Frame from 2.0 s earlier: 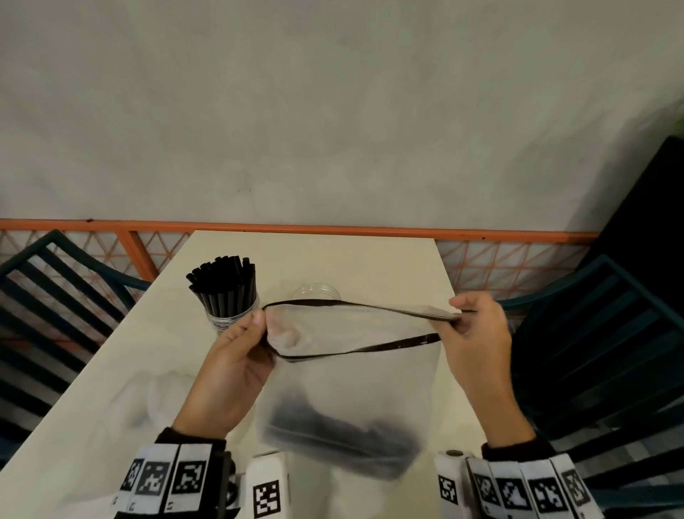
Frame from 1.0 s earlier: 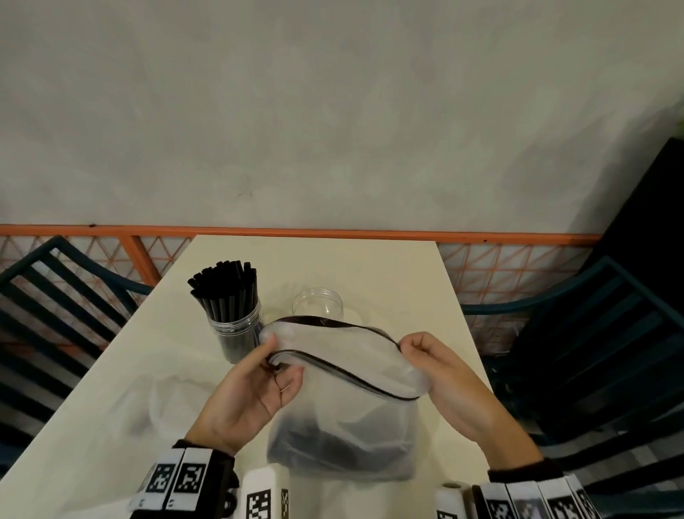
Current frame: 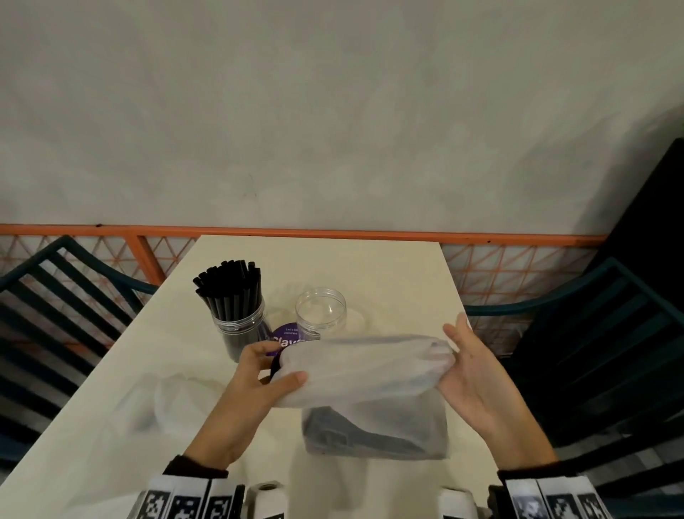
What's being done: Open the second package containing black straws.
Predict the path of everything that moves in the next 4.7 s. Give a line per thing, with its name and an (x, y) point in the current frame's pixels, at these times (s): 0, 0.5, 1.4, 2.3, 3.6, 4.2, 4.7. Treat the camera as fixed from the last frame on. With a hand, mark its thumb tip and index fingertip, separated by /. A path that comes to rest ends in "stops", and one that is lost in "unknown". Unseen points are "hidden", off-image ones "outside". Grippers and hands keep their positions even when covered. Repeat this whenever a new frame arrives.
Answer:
translucent plastic zip bag: (367, 392) (352, 389) (356, 400) (365, 407) (355, 406) (352, 416) (357, 425)
bundle of thin black straws: (369, 436) (350, 448) (354, 429) (364, 432) (359, 392) (352, 438) (357, 420)
left hand: (314, 375)/(289, 345) (293, 353)/(319, 366) (277, 374)/(283, 363) (286, 390)/(285, 388) (269, 407)/(273, 409) (281, 401)/(284, 394) (294, 409)/(301, 411)
right hand: (444, 316)/(428, 320) (415, 363)/(405, 365) (435, 365)/(432, 356) (452, 385)/(438, 365) (451, 399)/(447, 396) (425, 386)/(434, 391) (415, 404)/(420, 394)

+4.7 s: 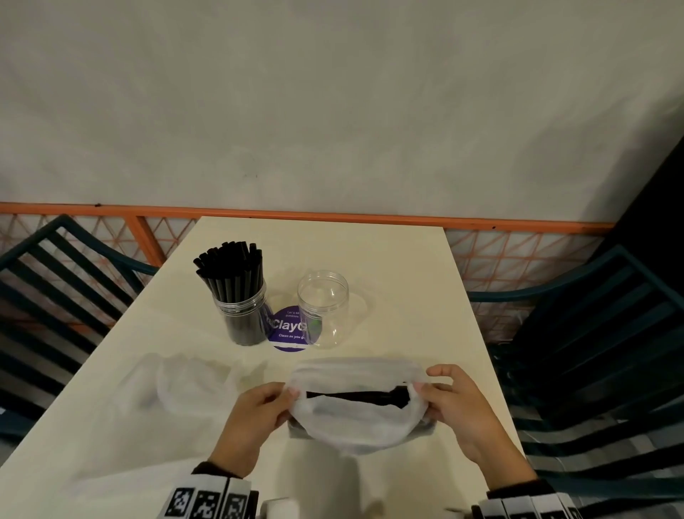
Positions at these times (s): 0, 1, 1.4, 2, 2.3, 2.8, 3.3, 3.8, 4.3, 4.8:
bundle of thin black straws: (358, 402) (360, 407) (362, 411) (354, 409) (346, 407) (337, 403) (366, 395) (377, 396) (380, 391) (381, 391)
left hand: (296, 390)/(303, 392) (304, 394)/(281, 382) (285, 411)/(306, 422) (299, 416)/(321, 375) (282, 415)/(310, 387) (327, 394)/(342, 363) (298, 393)/(306, 352) (316, 369)/(308, 377) (317, 370)/(320, 342) (322, 370)/(323, 377)
right hand: (416, 387)/(422, 377) (430, 399)/(444, 368) (426, 399)/(433, 400) (407, 420)/(399, 370) (407, 409)/(391, 391) (322, 409)/(316, 371) (356, 387)/(352, 375) (353, 406)/(356, 357) (365, 401)/(366, 370) (364, 400)/(370, 361)

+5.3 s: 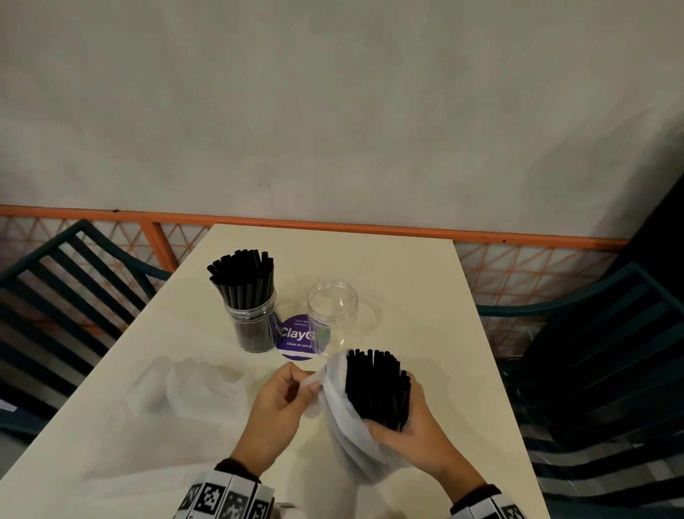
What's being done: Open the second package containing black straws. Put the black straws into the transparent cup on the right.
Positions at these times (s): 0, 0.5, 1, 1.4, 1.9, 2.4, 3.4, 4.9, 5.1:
translucent plastic zip bag: (356, 426) (344, 430) (342, 437) (347, 443) (355, 430) (355, 414) (367, 403) (368, 422) (363, 422)
bundle of thin black straws: (375, 405) (364, 406) (361, 408) (360, 402) (350, 391) (352, 373) (353, 352) hidden (366, 397)
left hand: (317, 384)/(312, 394) (318, 391)/(326, 372) (304, 376)/(319, 369) (300, 383)/(322, 369) (310, 399)/(298, 346) (326, 373)/(306, 369) (364, 409)/(368, 408) (382, 354)/(374, 342) (371, 353)/(366, 349)
right hand: (365, 427)/(378, 378) (357, 470)/(365, 383) (360, 460)/(364, 385) (373, 493)/(370, 386) (400, 418)/(381, 398) (390, 395)/(392, 392) (362, 430)/(380, 373) (372, 413)/(373, 396) (365, 414)/(365, 400)

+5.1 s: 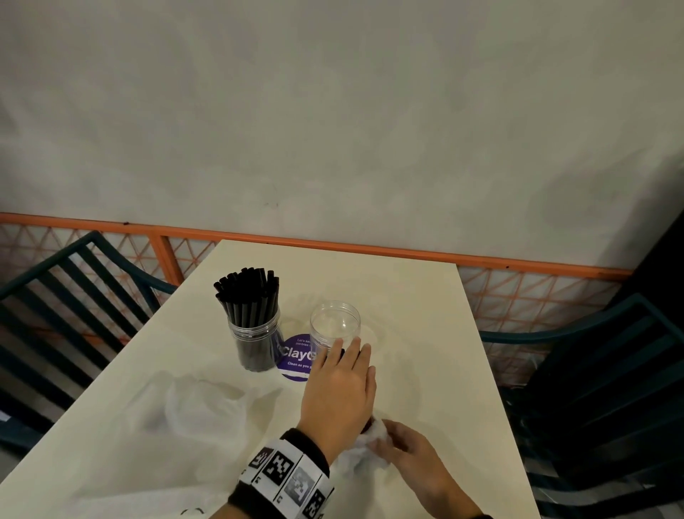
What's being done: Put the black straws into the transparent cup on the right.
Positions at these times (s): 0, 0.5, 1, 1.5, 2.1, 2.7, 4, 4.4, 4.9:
translucent plastic zip bag: (362, 449) (374, 444) (434, 295) (399, 265) (362, 273) (381, 263) (350, 281) (334, 298) (345, 223)
bundle of thin black straws: (367, 423) (371, 417) (386, 295) (362, 288) (339, 300) (350, 294) (340, 308) (339, 314) (339, 314)
left hand: (373, 378)/(368, 373) (386, 375)/(383, 360) (363, 320)/(316, 255) (366, 320)/(327, 290) (358, 336)/(318, 285) (351, 330)/(328, 289) (340, 323)/(332, 277) (314, 304)/(314, 291) (321, 259)/(319, 243)
right hand: (365, 441)/(365, 426) (380, 436)/(387, 413) (420, 306)/(432, 281) (379, 290)/(377, 263) (347, 327)/(332, 300) (371, 298)/(352, 280) (361, 334)/(321, 309) (342, 365)/(364, 325) (387, 285)/(396, 250)

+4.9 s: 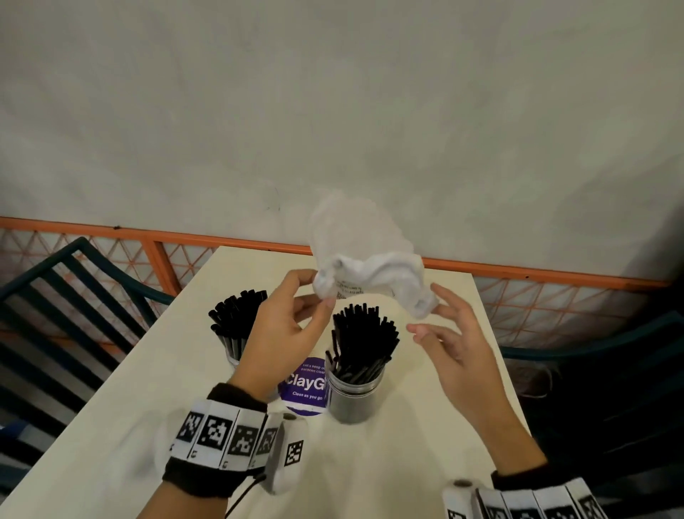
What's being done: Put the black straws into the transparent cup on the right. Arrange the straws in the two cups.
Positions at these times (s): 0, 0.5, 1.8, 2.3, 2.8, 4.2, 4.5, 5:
translucent plastic zip bag: (366, 255) (352, 348) (151, 494) (141, 490) (166, 481) (174, 431) stops
bundle of thin black straws: (360, 353) (360, 353) (360, 353) (360, 353) (360, 353) (361, 336) (366, 339) (367, 338)
left hand: (336, 300)/(334, 282) (270, 385)/(260, 390) outside/(71, 513) outside/(70, 490) outside (386, 377)/(358, 303) (388, 372)/(365, 310) (386, 363)/(371, 314)
right hand: (415, 328)/(428, 289) (463, 389)/(487, 407) (233, 480)/(215, 454) outside/(155, 472) outside (340, 374)/(370, 300) (345, 359)/(364, 313) (341, 355)/(361, 312)

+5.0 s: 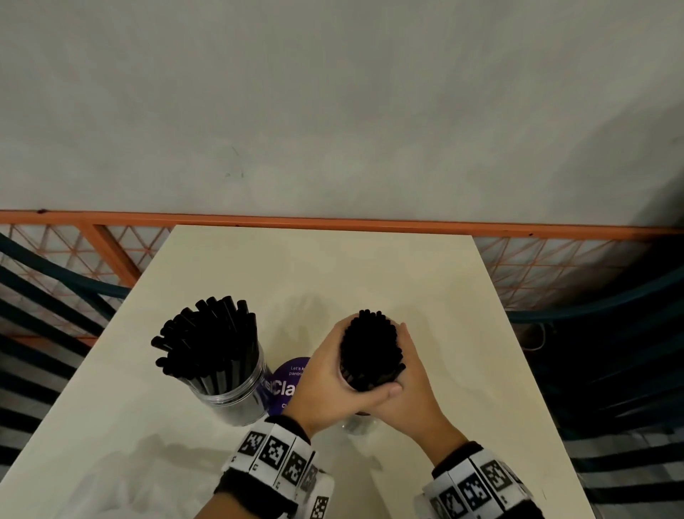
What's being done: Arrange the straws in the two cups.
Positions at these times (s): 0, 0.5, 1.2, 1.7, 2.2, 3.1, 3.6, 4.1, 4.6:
bundle of thick black straws: (212, 350) (212, 350) (212, 350) (212, 350) (212, 350) (219, 339) (219, 347) (220, 344) (227, 346)
left hand: (398, 387)/(371, 317) (398, 390)/(356, 327) (379, 416)/(350, 318) (398, 382)/(373, 324) (338, 476)/(297, 348) (235, 387)/(205, 304) (207, 407)/(185, 302) (235, 375)/(210, 316) (222, 398)/(201, 328)
right hand: (337, 378)/(360, 320) (336, 385)/(344, 337) (341, 405)/(382, 313) (343, 382)/(351, 330) (373, 459)/(407, 381) (176, 386)/(207, 304) (174, 404)/(221, 309) (190, 381)/(200, 322) (189, 401)/(261, 315)

